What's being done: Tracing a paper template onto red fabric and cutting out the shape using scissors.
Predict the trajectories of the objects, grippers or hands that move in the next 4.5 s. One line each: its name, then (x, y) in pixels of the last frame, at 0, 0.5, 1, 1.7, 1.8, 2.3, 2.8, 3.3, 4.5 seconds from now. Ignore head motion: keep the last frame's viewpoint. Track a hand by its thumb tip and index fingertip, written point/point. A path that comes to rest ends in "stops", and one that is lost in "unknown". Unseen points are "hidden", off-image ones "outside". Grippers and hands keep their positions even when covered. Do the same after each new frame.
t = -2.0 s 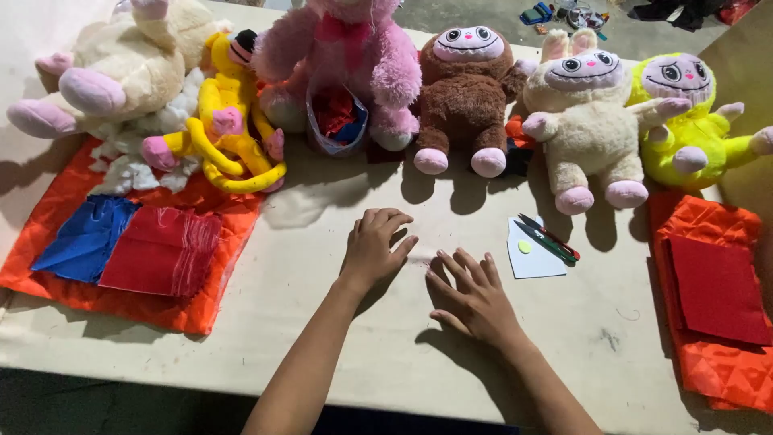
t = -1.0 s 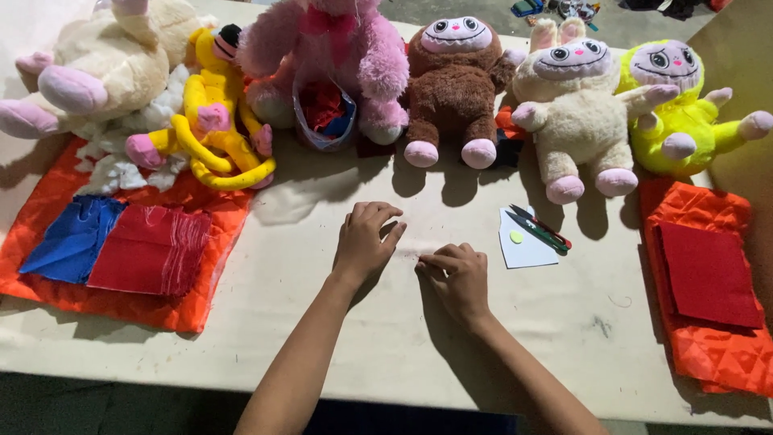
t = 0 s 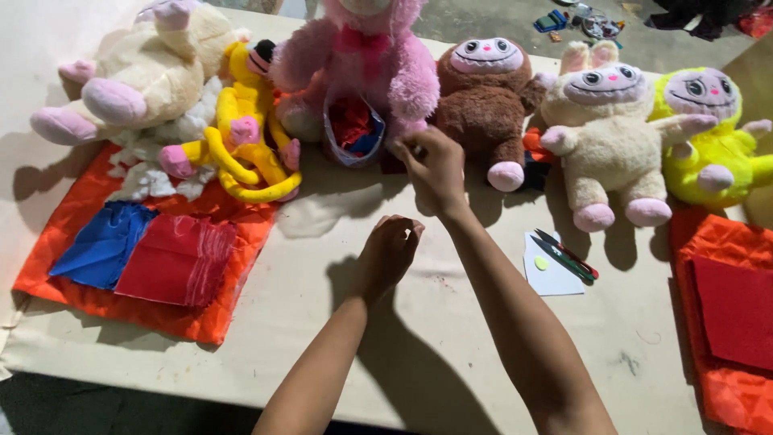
long red fabric strip: (737, 314) (737, 314) (737, 314) (737, 314) (737, 314) (737, 314) (745, 315) (637, 222) (469, 240)
left hand: (422, 228)/(422, 231) (419, 227)/(417, 231) (419, 227)/(415, 231) (446, 238)/(441, 238) (457, 242)/(451, 243) (459, 252)/(458, 255) (462, 253)/(460, 253) (470, 247)/(473, 232) (364, 232)/(389, 220)
right hand: (392, 144)/(397, 141) (368, 123)/(360, 126) (370, 135)/(376, 133) (484, 263)/(494, 286) (493, 267)/(499, 285) (583, 256)/(588, 259) (682, 300)/(719, 307) (665, 269)/(660, 239) (574, 219)/(553, 227)

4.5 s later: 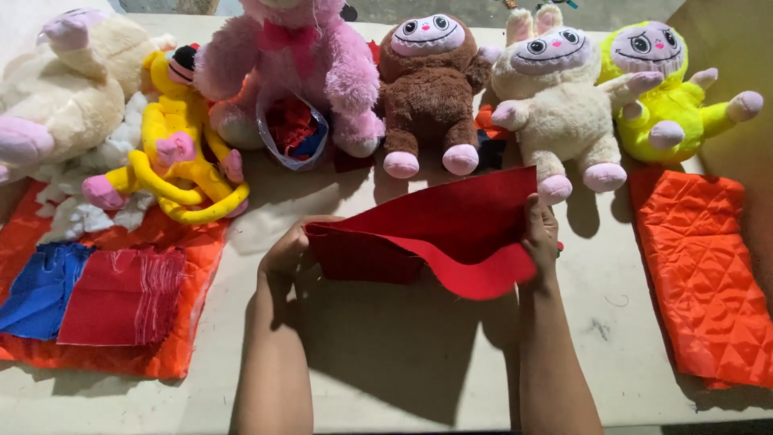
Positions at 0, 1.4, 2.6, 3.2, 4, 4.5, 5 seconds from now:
long red fabric strip: (429, 236) (391, 225) (444, 206) (439, 226) (502, 228) (487, 229) (494, 228)
left hand: (316, 244)/(344, 226) (339, 202)/(323, 170) (306, 213)/(296, 206) (144, 237)/(151, 225) (436, 261)/(433, 228) (378, 198)/(376, 204) (416, 241)/(413, 250)
right hand: (534, 198)/(515, 208) (455, 225)/(459, 222) (598, 205)/(595, 204) (686, 273)/(684, 266) (438, 228)/(439, 205) (431, 297)/(419, 302) (409, 249)/(420, 241)

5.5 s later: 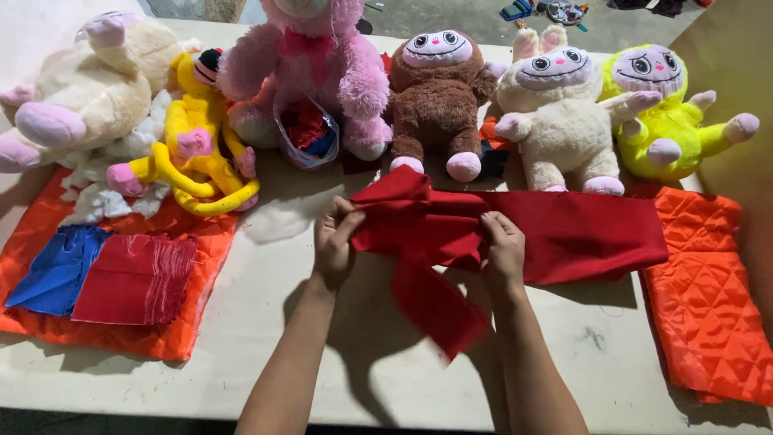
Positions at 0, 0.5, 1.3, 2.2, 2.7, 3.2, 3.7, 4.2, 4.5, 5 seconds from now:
long red fabric strip: (471, 233) (464, 229) (442, 228) (523, 263) (511, 278) (516, 297) (509, 317) (531, 315) (540, 303) (518, 294)
white paper vest template: hidden hidden hidden hidden (491, 227) (492, 238) (465, 227) (435, 271) (451, 307) (464, 267)
green thread snips with pen: hidden hidden hidden hidden (503, 226) (502, 233) (493, 222) (464, 262) (479, 298) (491, 263)
small yellow tailor's chalk: hidden hidden hidden hidden hidden hidden (466, 241) (429, 298) (456, 338) (473, 322)
left hand: (362, 213)/(355, 222) (387, 233)/(380, 202) (336, 220)/(351, 204) (357, 236)/(362, 213) (364, 233)/(380, 225) (448, 339)/(460, 304) (456, 364)/(463, 337) (434, 275)/(419, 260) (414, 220)/(409, 234) (404, 284)/(390, 280)
right hand: (486, 216)/(484, 223) (439, 228)/(444, 217) (456, 227)/(482, 193) unknown

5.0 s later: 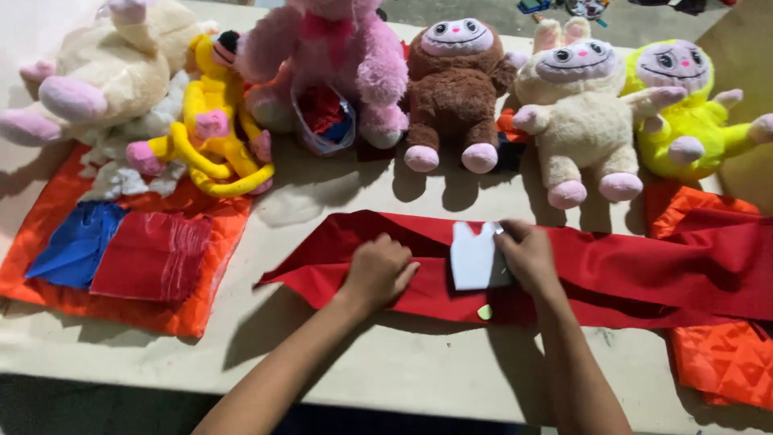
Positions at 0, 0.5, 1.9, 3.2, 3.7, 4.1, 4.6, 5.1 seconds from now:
long red fabric strip: (531, 284) (518, 278) (528, 257) (511, 286) (515, 262) (528, 263) (548, 264) (548, 264)
white paper vest template: (476, 256) (468, 240) (381, 237) (373, 264) (367, 229) (372, 257) (385, 227) (378, 227)
green thread snips with pen: (504, 254) (500, 237) (583, 219) (499, 243) (544, 236) (583, 247) (511, 213) (472, 216)
small yellow tailor's chalk: (486, 312) (486, 312) hidden hidden hidden hidden hidden (462, 209)
left hand: (415, 270)/(401, 266) (387, 247)/(363, 195) (496, 281)/(495, 241) (459, 288)/(447, 248) (447, 260)/(433, 208) (445, 272)/(426, 227) (409, 244)/(407, 220) (398, 247)/(399, 223)
right hand: (496, 235)/(499, 222) (492, 223)/(494, 211) (565, 218)/(579, 222) (487, 216)/(489, 220) (557, 198)/(557, 205) (615, 218)/(614, 229) (507, 196)/(510, 196) (460, 213)/(471, 205)

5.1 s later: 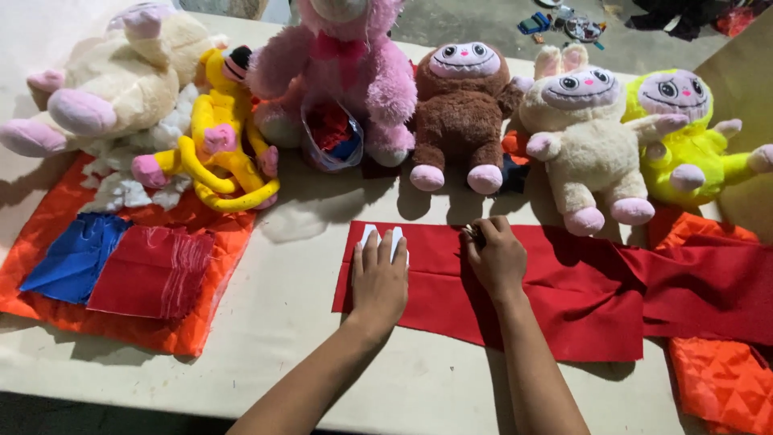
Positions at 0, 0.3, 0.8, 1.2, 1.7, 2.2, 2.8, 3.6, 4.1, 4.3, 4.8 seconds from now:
white paper vest template: (382, 244) (380, 246) (372, 254) (366, 253) (366, 253) (365, 252) (366, 253) (461, 214) (452, 223) (451, 223) (483, 204)
green thread snips with pen: (476, 236) (476, 234) hidden hidden hidden hidden hidden hidden (474, 236) (470, 235) (502, 232)
left hand: (403, 266)/(404, 242) (401, 263)/(401, 238) (335, 209)/(345, 202) (353, 228)/(356, 213) (348, 252)/(353, 220) (348, 252)/(353, 220) (345, 237)/(350, 217) (388, 247)/(358, 217) (376, 258)/(353, 254) (371, 258)/(353, 258) (323, 243)/(311, 231)
right hand: (465, 232)/(475, 224) (462, 233)/(475, 218) (391, 285)/(386, 252) (386, 285)/(380, 250) (385, 284)/(380, 250) (385, 284)/(379, 250) (384, 283)/(381, 250) (463, 231)/(469, 223) (464, 240)/(476, 228) (458, 239)/(474, 231) (487, 220)/(501, 213)

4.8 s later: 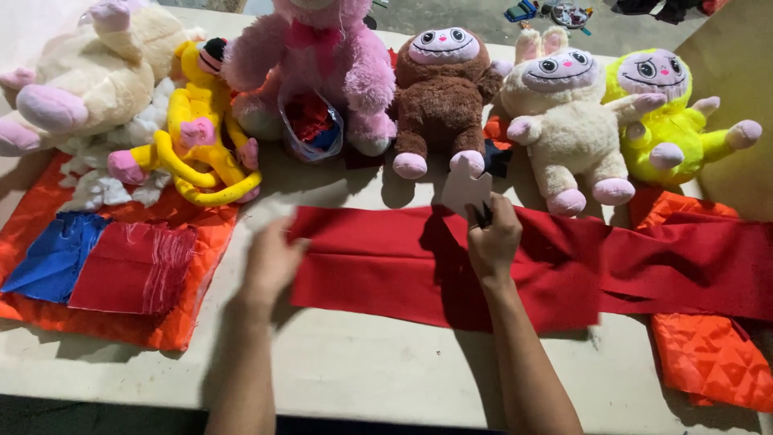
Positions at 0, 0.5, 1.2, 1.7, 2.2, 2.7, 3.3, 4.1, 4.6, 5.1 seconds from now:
long red fabric strip: (531, 268) (477, 257) (508, 261) (499, 262) (449, 262) (481, 272) (488, 288) (486, 268) (484, 260) (518, 248)
white paper vest template: (465, 190) (489, 195) (471, 239) (486, 210) (548, 204) (492, 225) (472, 250) (418, 231) (419, 229) (413, 232)
green thread snips with pen: (483, 216) (517, 219) (518, 228) (519, 234) (561, 256) (528, 238) (512, 279) hidden hidden hidden
left hand: (305, 234)/(293, 222) (301, 215)/(297, 196) (385, 237)/(361, 212) (308, 227)/(289, 222) (205, 234)/(195, 227) (318, 240)/(308, 230) (406, 254)/(395, 231) (432, 236)/(418, 242) (423, 237)/(424, 233) (425, 242)/(412, 245)
right hand: (468, 205)/(482, 197) (488, 206)/(500, 200) (467, 254)/(497, 205) (490, 222)/(501, 191) (548, 216)/(554, 214) (492, 239)/(500, 239) (478, 260)/(483, 250) (474, 244)/(478, 222) (642, 296)/(639, 289) (772, 186)/outside

